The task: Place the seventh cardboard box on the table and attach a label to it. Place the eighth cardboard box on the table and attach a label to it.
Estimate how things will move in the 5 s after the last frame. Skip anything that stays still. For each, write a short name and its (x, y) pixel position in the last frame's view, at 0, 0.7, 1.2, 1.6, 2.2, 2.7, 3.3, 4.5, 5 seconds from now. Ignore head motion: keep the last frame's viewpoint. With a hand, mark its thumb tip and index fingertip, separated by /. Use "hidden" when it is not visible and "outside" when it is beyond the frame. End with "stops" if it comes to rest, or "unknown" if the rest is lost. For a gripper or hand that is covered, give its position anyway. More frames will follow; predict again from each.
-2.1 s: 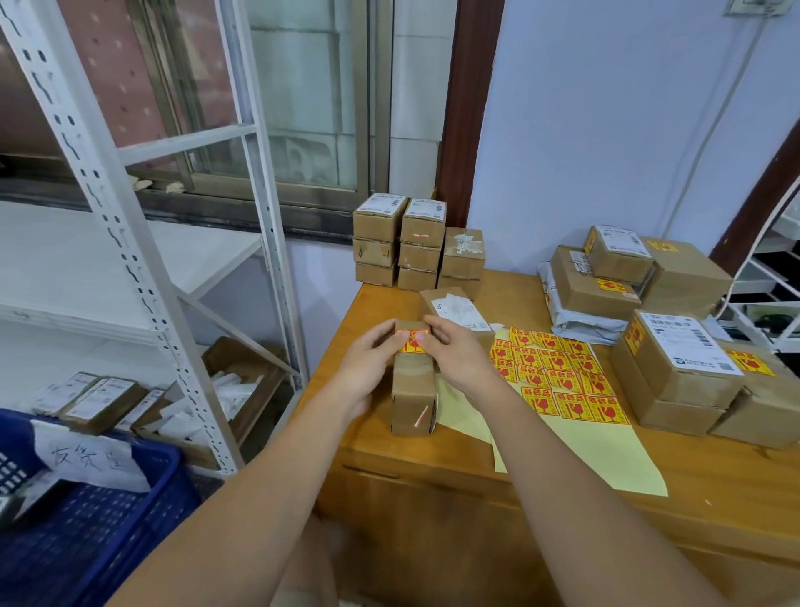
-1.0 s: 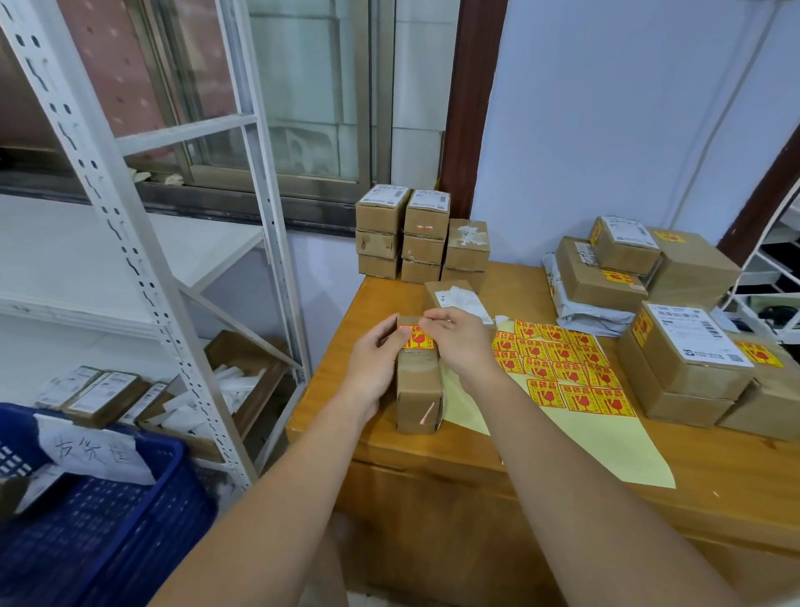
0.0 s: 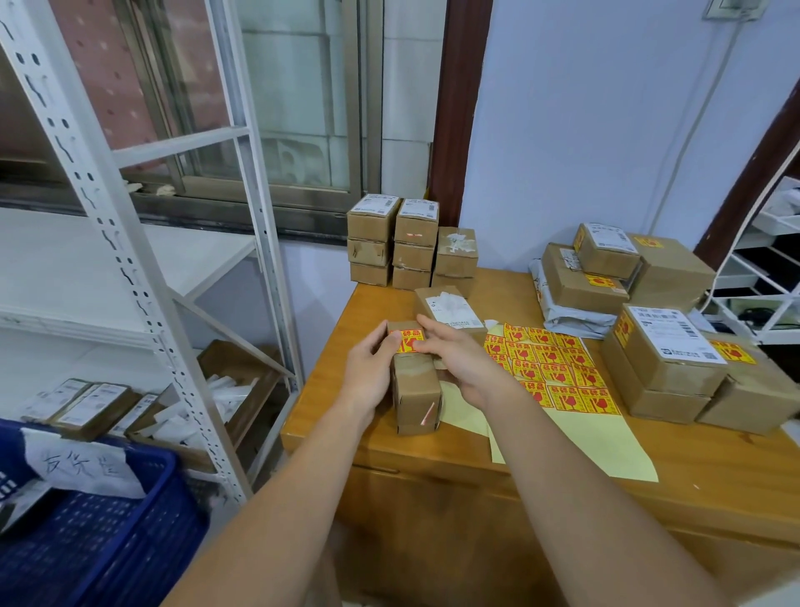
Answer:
long cardboard box with shipping label: (415, 378) (413, 355) (610, 304) (781, 335) (752, 344) (762, 349) stops
cardboard box with torn white label: (452, 313) (452, 313) (452, 313) (452, 313) (452, 313) (455, 319) (450, 320) (450, 351) (449, 338)
yellow and red fragile sticker: (410, 340) (404, 315) (590, 267) (748, 313) (708, 316) (708, 324) stops
left hand: (398, 331)/(385, 318) (383, 307)/(374, 297) (563, 296)/(551, 281) (634, 396)/(612, 367) (589, 373)/(566, 347) (491, 317)/(450, 290) (456, 314)/(432, 280) (445, 346)/(408, 300) (447, 326)/(441, 301)
right hand: (412, 342)/(415, 314) (412, 344)/(407, 314) (616, 299)/(613, 261) (770, 328)/(788, 302) (726, 319)/(738, 306) (551, 332)/(555, 309) (494, 359)/(495, 338) (470, 353)/(457, 343) (455, 341)/(452, 318)

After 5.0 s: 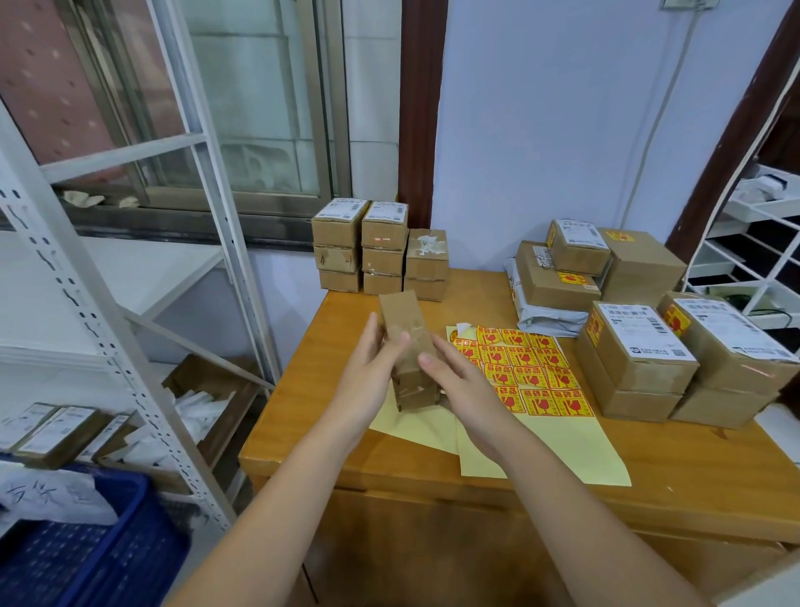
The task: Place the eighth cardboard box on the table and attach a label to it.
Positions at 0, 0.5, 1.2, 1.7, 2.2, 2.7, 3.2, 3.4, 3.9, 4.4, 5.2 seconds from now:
yellow and red fragile sticker: (508, 399) (508, 399) (508, 399) (508, 399) (506, 397) (504, 393) (507, 396) (507, 396) (493, 402) (485, 372) (412, 313)
left hand: (407, 336)/(400, 309) (413, 369)/(402, 336) (456, 381)/(459, 345) (520, 430)/(500, 379) (518, 427)/(496, 382) (513, 421)/(489, 373) (496, 403)/(495, 383) (491, 397)/(492, 383) (483, 407)/(493, 378) (473, 384)/(481, 348) (422, 331)/(384, 304)
right hand: (415, 351)/(413, 327) (420, 361)/(415, 341) (505, 398)/(502, 396) (512, 409)/(505, 407) (517, 399)/(508, 401) (522, 399)/(518, 399) (517, 404)/(516, 404) (521, 396)/(513, 397) (519, 404)/(518, 393) (494, 366)/(494, 350) (422, 306)/(421, 301)

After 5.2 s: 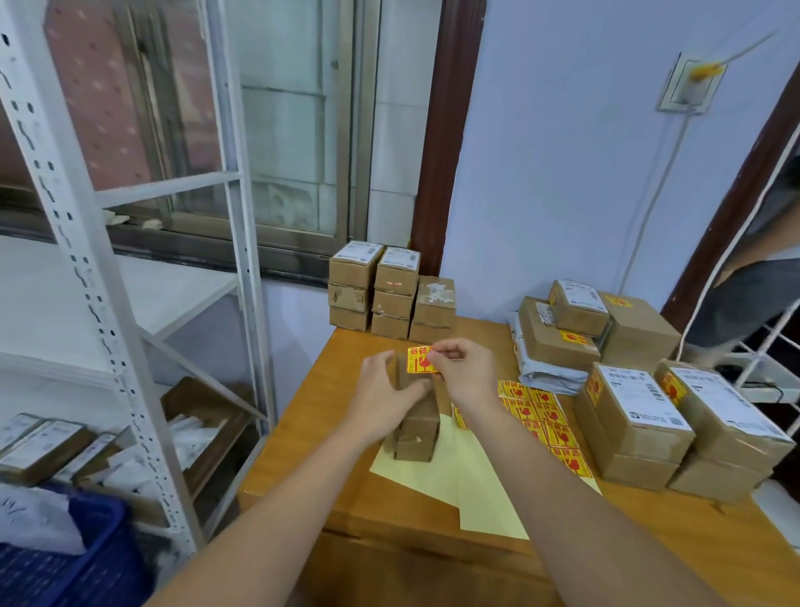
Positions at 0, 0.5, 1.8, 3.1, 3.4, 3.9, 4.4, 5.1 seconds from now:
left hand: (429, 377)/(393, 347) (432, 388)/(404, 355) (430, 386)/(400, 352) (432, 389)/(401, 351) (431, 388)/(400, 353) (431, 386)/(403, 352) (430, 388)/(403, 354) (404, 350)/(406, 346)
right hand: (430, 352)/(430, 347) (420, 356)/(421, 349) (415, 361)/(418, 353) (421, 344)/(424, 338) (422, 352)/(427, 344) (409, 349)/(425, 340) stops

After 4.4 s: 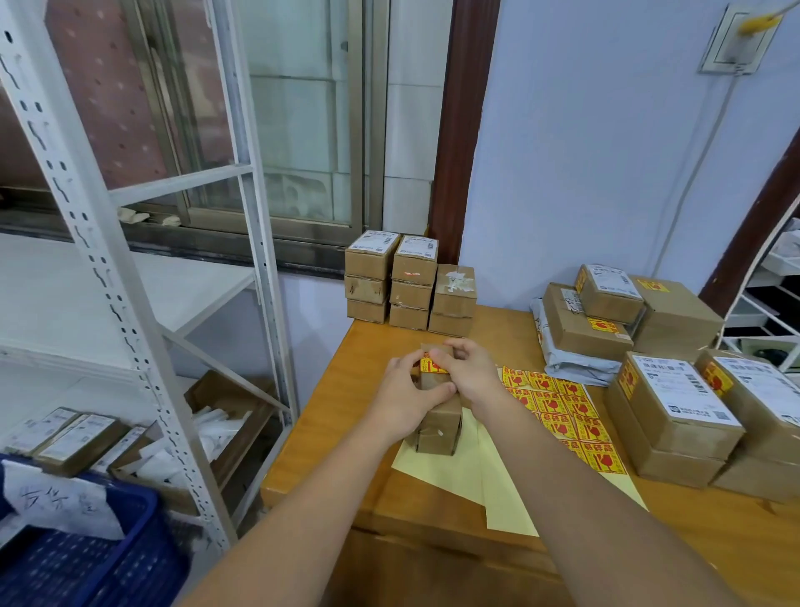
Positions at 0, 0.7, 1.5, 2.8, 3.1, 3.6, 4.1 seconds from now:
left hand: (452, 382)/(424, 347) (425, 343)/(427, 339) (428, 367)/(415, 342) (428, 359)/(415, 342) stops
right hand: (432, 351)/(443, 341) (432, 348)/(445, 340) (435, 347)/(445, 339) (442, 362)/(452, 346) (446, 362)/(450, 349) (434, 347)/(440, 350) (442, 342)/(446, 356)

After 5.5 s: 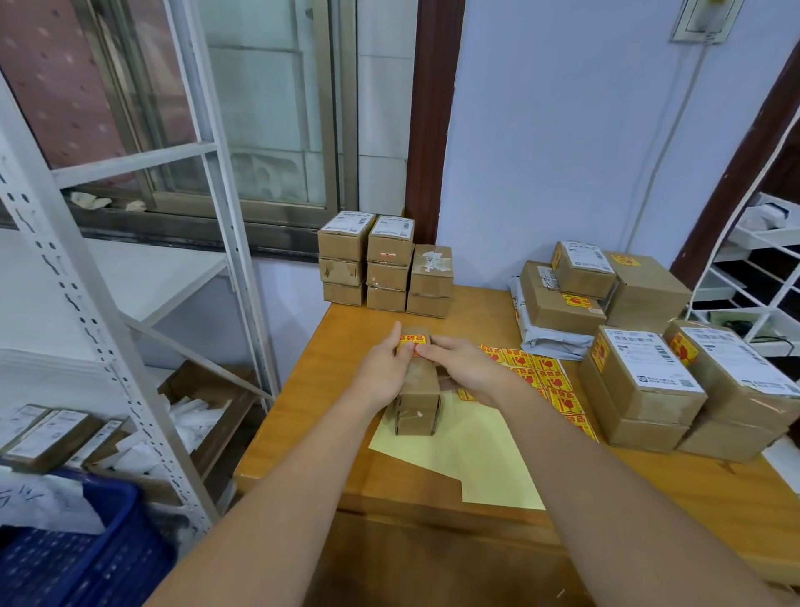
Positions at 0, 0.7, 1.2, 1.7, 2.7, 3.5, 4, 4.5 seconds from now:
cardboard box with torn white label: (418, 382) (417, 383) (418, 382) (418, 381) (417, 381) (414, 380) (415, 385) (417, 363)
yellow and red fragile sticker: (414, 343) (413, 345) (413, 345) (413, 345) (411, 346) (406, 343) (405, 346) (433, 328)
left hand: (409, 337)/(395, 316) (408, 339)/(397, 318) (406, 338)/(395, 317) (405, 332)/(395, 315) (400, 345)/(393, 328) (393, 350)/(396, 351) (372, 361)/(380, 346) (405, 345)/(380, 323)
right hand: (418, 345)/(406, 343) (415, 331)/(423, 333) (420, 325)/(416, 342) (419, 328)/(416, 350) (419, 325)/(415, 342) (416, 327)/(430, 329) (386, 374)/(403, 332) (430, 350)/(425, 319)

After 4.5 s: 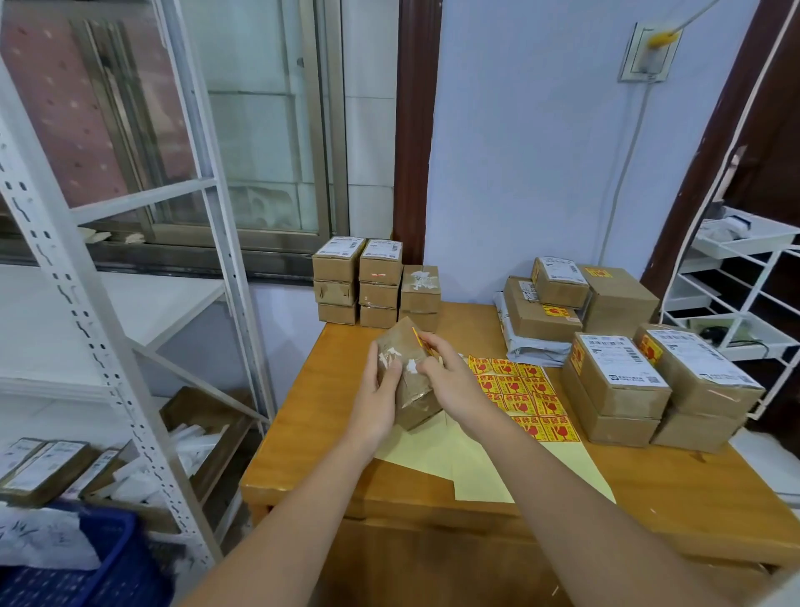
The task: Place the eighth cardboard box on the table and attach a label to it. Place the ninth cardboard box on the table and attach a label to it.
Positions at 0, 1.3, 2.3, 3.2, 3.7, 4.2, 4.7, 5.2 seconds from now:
cardboard box with torn white label: (409, 373) (584, 288) (613, 272) stops
yellow and red fragile sticker: (422, 339) (563, 282) (587, 261) stops
small cardboard box with shipping label: (338, 258) (338, 258) (338, 258) (340, 258) (343, 257) (345, 252) (329, 240) (333, 329)
small cardboard box with shipping label: (380, 260) (380, 260) (380, 260) (381, 260) (384, 261) (386, 256) (398, 247) (406, 341)
left hand: (397, 355)/(373, 338) (525, 346)/(508, 319) (516, 344)/(505, 324) (347, 235)/(333, 230) (363, 239)/(346, 231) (359, 250)/(345, 234) (342, 239)/(325, 212) (350, 340)/(330, 304)
right hand: (419, 359)/(414, 331) (576, 301)/(611, 255) (597, 246)/(615, 253) (367, 243)/(389, 236) (356, 261)/(373, 245) (359, 260)/(377, 241) (372, 261)/(388, 226) (379, 368)/(396, 319)

